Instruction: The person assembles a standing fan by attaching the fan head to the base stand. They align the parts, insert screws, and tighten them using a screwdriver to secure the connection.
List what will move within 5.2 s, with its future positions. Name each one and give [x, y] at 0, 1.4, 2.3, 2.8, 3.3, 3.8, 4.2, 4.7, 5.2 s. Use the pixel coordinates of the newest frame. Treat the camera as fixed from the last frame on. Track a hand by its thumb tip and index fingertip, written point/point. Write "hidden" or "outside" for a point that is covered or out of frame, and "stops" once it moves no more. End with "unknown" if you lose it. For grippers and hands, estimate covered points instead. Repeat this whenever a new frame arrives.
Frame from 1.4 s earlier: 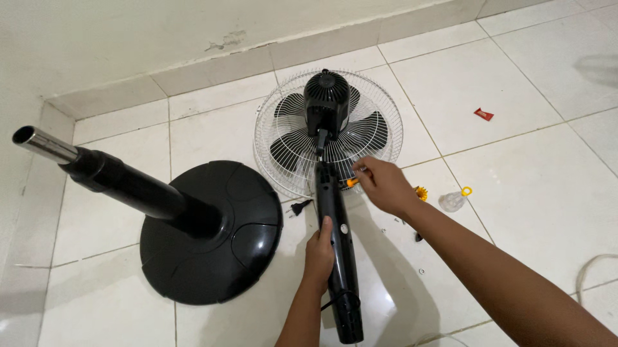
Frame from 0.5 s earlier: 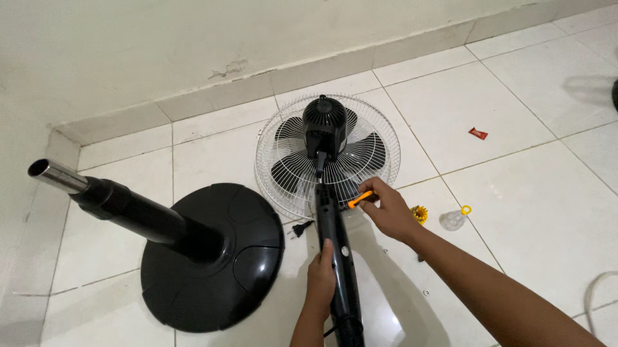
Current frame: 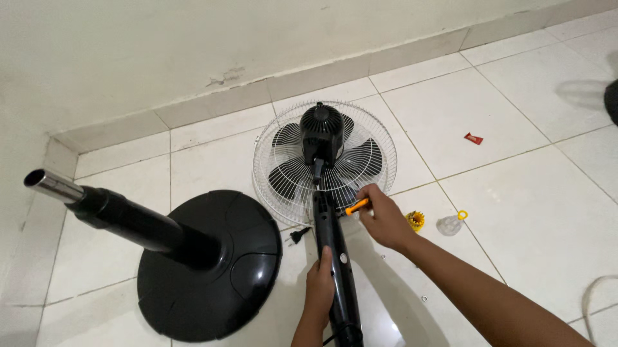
black fan neck housing: [335, 270] [337, 272] [337, 277] [342, 265] [340, 271] [342, 269] [340, 283] stops
orange and black screwdriver: [356, 206] [358, 212] [365, 226] [365, 228] [364, 228] [362, 230] [372, 231] [364, 229] [355, 235]
left hand: [326, 251]/[338, 266] [328, 250]/[337, 262] [326, 253]/[340, 264] [355, 270]/[326, 245] [348, 274]/[329, 250] [349, 275]/[328, 246] [325, 266]/[349, 268] [319, 251]/[347, 262] [326, 253]/[351, 261]
right hand: [355, 205]/[358, 195] [362, 210]/[363, 202] [366, 232]/[366, 224] [366, 216]/[355, 217] [367, 214]/[355, 216] [366, 215]/[356, 218] [371, 215]/[360, 221] [364, 232]/[362, 220] [355, 239]/[351, 230]

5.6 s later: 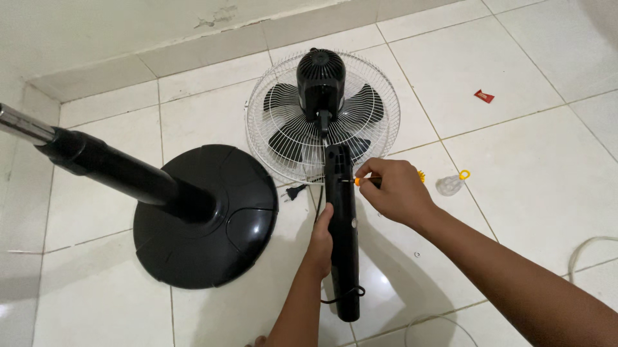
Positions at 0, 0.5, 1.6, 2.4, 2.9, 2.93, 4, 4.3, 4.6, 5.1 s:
black fan neck housing: [342, 229] [340, 230] [341, 241] [346, 239] [347, 241] stops
right hand: [361, 183]/[361, 178] [371, 179]/[368, 188] [363, 184]/[359, 183] [364, 171]/[366, 165] [361, 168]/[367, 171] [360, 168]/[365, 169] [363, 170]/[363, 159] [362, 167]/[363, 156] [366, 167]/[365, 157] [364, 168]/[365, 163]

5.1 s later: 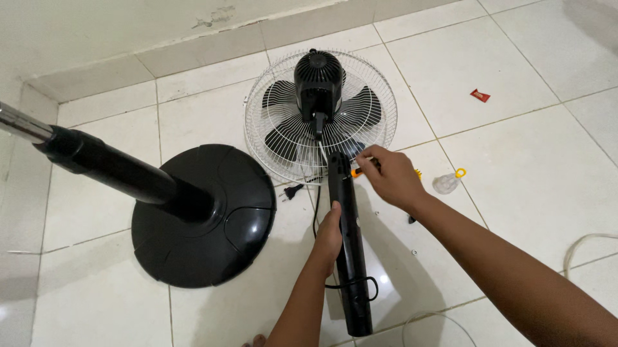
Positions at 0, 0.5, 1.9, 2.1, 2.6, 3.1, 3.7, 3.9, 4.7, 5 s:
black fan neck housing: [349, 241] [349, 239] [348, 239] [347, 239] [348, 240] [343, 236] [343, 235] [341, 231] [316, 233] [315, 230]
orange and black screwdriver: [362, 171] [364, 172] [362, 176] [364, 173] [370, 185] [374, 184] [375, 204] [362, 199] [380, 187] [354, 244]
left hand: [335, 204]/[344, 210] [337, 204]/[351, 211] [335, 204]/[345, 210] [334, 204]/[349, 212] [343, 206]/[347, 216] [347, 202]/[339, 208] [364, 220]/[328, 199] [361, 230]/[323, 195] [298, 213]/[324, 210] [299, 196]/[322, 205]
right hand: [363, 166]/[363, 161] [360, 180]/[363, 166] [369, 170]/[372, 172] [365, 175]/[366, 164] [366, 181]/[378, 190] [359, 187]/[364, 184] [379, 177]/[367, 187] [366, 171]/[353, 182] [372, 192]/[365, 186] [353, 245]/[348, 238]

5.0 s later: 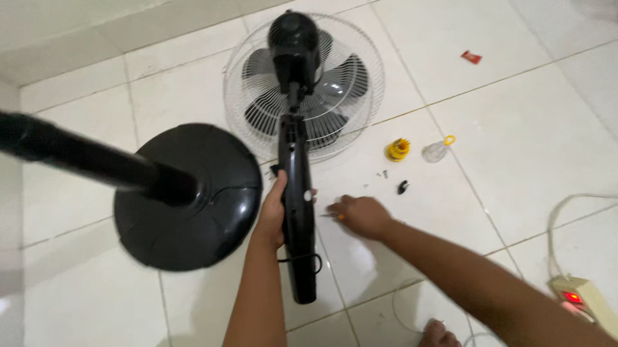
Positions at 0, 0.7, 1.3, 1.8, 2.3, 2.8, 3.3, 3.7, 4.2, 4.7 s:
black fan neck housing: [297, 205] [305, 210] [310, 195] [302, 163] [288, 140] [287, 148] [303, 156] [310, 156] [312, 161] [314, 151]
orange and black screwdriver: [340, 217] [381, 191] [338, 191] [332, 161] [318, 142] [306, 140] [325, 149] [332, 156] [336, 152] [345, 154]
left hand: [278, 171]/[304, 179] [284, 171]/[312, 180] [276, 171]/[303, 160] [280, 173]/[324, 167] [268, 155]/[308, 157] [274, 166]/[300, 167] [290, 170]/[304, 172] [300, 166]/[306, 166] [304, 166]/[311, 160] [305, 155]/[308, 142]
right hand: [338, 218]/[333, 211] [389, 196]/[384, 187] [321, 189]/[321, 188] [311, 167]/[317, 147] [320, 148]/[314, 138] [303, 147]/[301, 142] [323, 155]/[322, 151] [330, 149]/[326, 153] [330, 158]/[323, 153] [336, 141]/[337, 153]

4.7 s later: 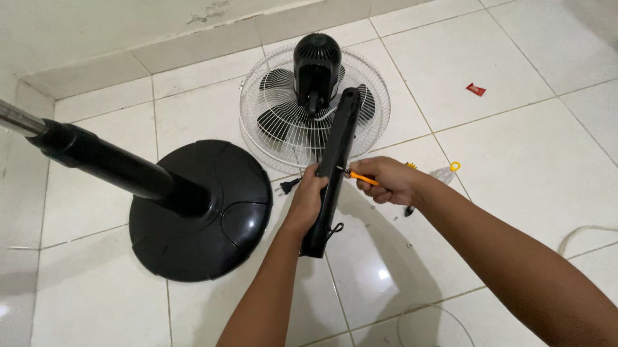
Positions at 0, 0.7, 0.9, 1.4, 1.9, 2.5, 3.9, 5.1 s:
black fan neck housing: [331, 173] [333, 170] [335, 169] [334, 167] [344, 167] [344, 175] [336, 173] [334, 173]
orange and black screwdriver: [360, 177] [358, 159] [363, 156] [360, 157] [371, 154] [378, 163] [366, 157] [357, 144]
left hand: [323, 176]/[325, 164] [319, 163]/[341, 171] [315, 165]/[345, 173] [316, 166]/[340, 169] [334, 148]/[349, 164] [337, 152]/[350, 167] [327, 152]/[342, 169] [319, 150]/[346, 173]
right hand: [352, 165]/[352, 176] [360, 162]/[357, 158] [358, 157]/[361, 153] [352, 157]/[355, 156] [376, 143]/[376, 155] [367, 168]/[383, 154] [379, 139]/[379, 150] [358, 143]/[364, 132]

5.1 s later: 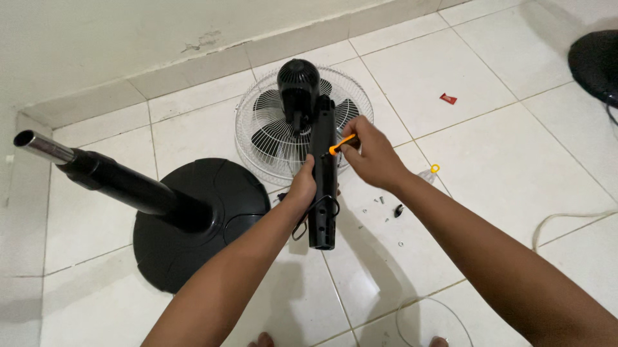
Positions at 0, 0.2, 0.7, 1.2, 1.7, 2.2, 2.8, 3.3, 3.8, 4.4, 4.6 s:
black fan neck housing: [323, 173] [325, 172] [326, 172] [327, 176] [329, 177] [334, 177] [341, 188] [338, 194] [339, 200] [337, 197] [338, 191]
orange and black screwdriver: [341, 145] [335, 149] [333, 148] [339, 149] [344, 157] [354, 168] [366, 195] [370, 205] [373, 213] hidden hidden
left hand: [309, 154]/[334, 173] [309, 155]/[338, 171] [311, 160]/[341, 171] [312, 165]/[339, 174] [314, 163]/[339, 174] [326, 165]/[335, 168] [354, 177]/[346, 188] [353, 202]/[328, 177] [335, 185]/[346, 199] [327, 182]/[350, 194] [335, 173]/[349, 189]
right hand: [342, 143]/[346, 134] [337, 139]/[342, 138] [331, 150]/[332, 140] [338, 150]/[339, 137] [346, 155]/[347, 149] [345, 173]/[355, 171] [367, 175]/[359, 179] [350, 190]/[337, 186] [376, 198]/[370, 200] [372, 189]/[370, 185] [376, 176]/[374, 171]

